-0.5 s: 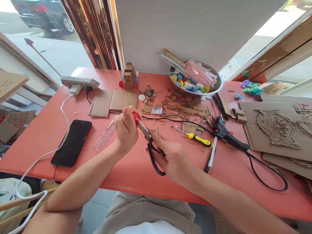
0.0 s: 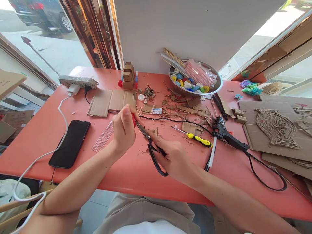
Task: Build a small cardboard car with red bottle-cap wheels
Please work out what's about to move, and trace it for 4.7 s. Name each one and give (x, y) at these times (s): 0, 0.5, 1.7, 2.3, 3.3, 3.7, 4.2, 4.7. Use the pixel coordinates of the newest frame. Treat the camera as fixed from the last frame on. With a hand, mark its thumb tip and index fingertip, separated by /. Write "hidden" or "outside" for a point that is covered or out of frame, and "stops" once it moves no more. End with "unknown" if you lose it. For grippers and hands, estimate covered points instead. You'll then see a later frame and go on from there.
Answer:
red bottle cap: (134, 120) (139, 120) (140, 121) (143, 121) (142, 117) (141, 119) (141, 117) (143, 120)
black-handled scissors: (152, 144) (157, 140) (158, 141) (162, 141) (167, 139) (174, 141) (168, 139) (166, 141)
left hand: (131, 102)/(138, 123) (141, 97)/(133, 126) (144, 103)/(141, 127) (148, 106)/(144, 124) (144, 98)/(145, 122) (141, 99)/(143, 124) (140, 100)/(141, 117) (142, 109)/(145, 123)
right hand: (148, 147)/(137, 129) (155, 145)/(150, 121) (156, 146)/(146, 123) (157, 145)/(148, 123) (163, 143)/(156, 129) (163, 137)/(157, 128) (166, 144)/(156, 121) (165, 146)/(153, 126)

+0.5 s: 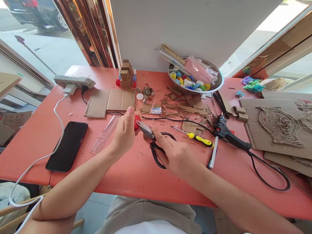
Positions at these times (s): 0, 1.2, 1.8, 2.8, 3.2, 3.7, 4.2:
black-handled scissors: (156, 141) (157, 141) (161, 142) (167, 140) (174, 142) (168, 140) (165, 143)
left hand: (138, 97)/(131, 127) (142, 103)/(140, 128) (146, 107)/(142, 125) (141, 98)/(143, 123) (138, 100)/(141, 125) (137, 101)/(139, 118) (140, 110)/(143, 124)
right hand: (154, 146)/(148, 121) (155, 146)/(145, 123) (157, 146)/(146, 123) (163, 143)/(155, 129) (162, 138)/(157, 128) (165, 145)/(155, 122) (164, 147)/(152, 126)

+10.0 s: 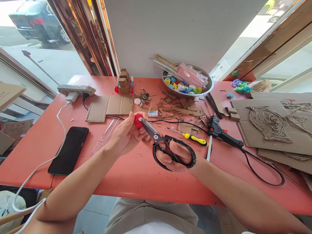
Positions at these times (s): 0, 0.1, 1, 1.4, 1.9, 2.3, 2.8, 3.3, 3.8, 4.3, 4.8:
red bottle cap: (138, 120) (138, 120) (137, 122) (135, 118) (131, 123) (116, 121) (118, 126) hidden hidden hidden hidden
red bottle cap: hidden hidden hidden hidden hidden (132, 124) (132, 124) (131, 119) (139, 118) stops
black-handled scissors: (164, 144) (164, 144) (178, 143) (185, 142) (164, 148) (177, 139) (170, 133) (166, 134) (164, 137) (165, 139) (162, 141)
left hand: (142, 102)/(145, 122) (143, 102)/(145, 122) (143, 112)/(139, 125) (139, 109)/(139, 119) (148, 116)/(135, 125) (121, 122)/(110, 126) (122, 127)/(122, 126) (132, 123)/(132, 120) (139, 115)/(143, 114) (144, 121)/(141, 115) (147, 121)/(140, 117)

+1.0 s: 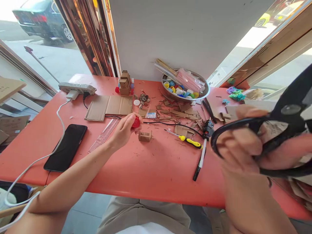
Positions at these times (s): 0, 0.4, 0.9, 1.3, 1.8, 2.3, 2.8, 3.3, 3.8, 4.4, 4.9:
red bottle cap: (136, 122) (134, 118) (129, 123) (115, 120) (117, 125) hidden hidden hidden hidden hidden hidden
red bottle cap: hidden hidden hidden (131, 124) (131, 124) (129, 119) (138, 118) stops
black-handled scissors: (173, 143) (180, 143) (160, 148) (173, 140) (167, 135) (163, 135) (161, 138) (161, 139) (159, 141) (156, 143) (157, 145)
left hand: (141, 112)/(137, 125) (138, 109)/(137, 119) (146, 116)/(134, 124) (119, 122)/(108, 125) (120, 127)/(120, 126) (131, 123)/(131, 121) (138, 115)/(142, 114) (142, 121)/(140, 116) stops

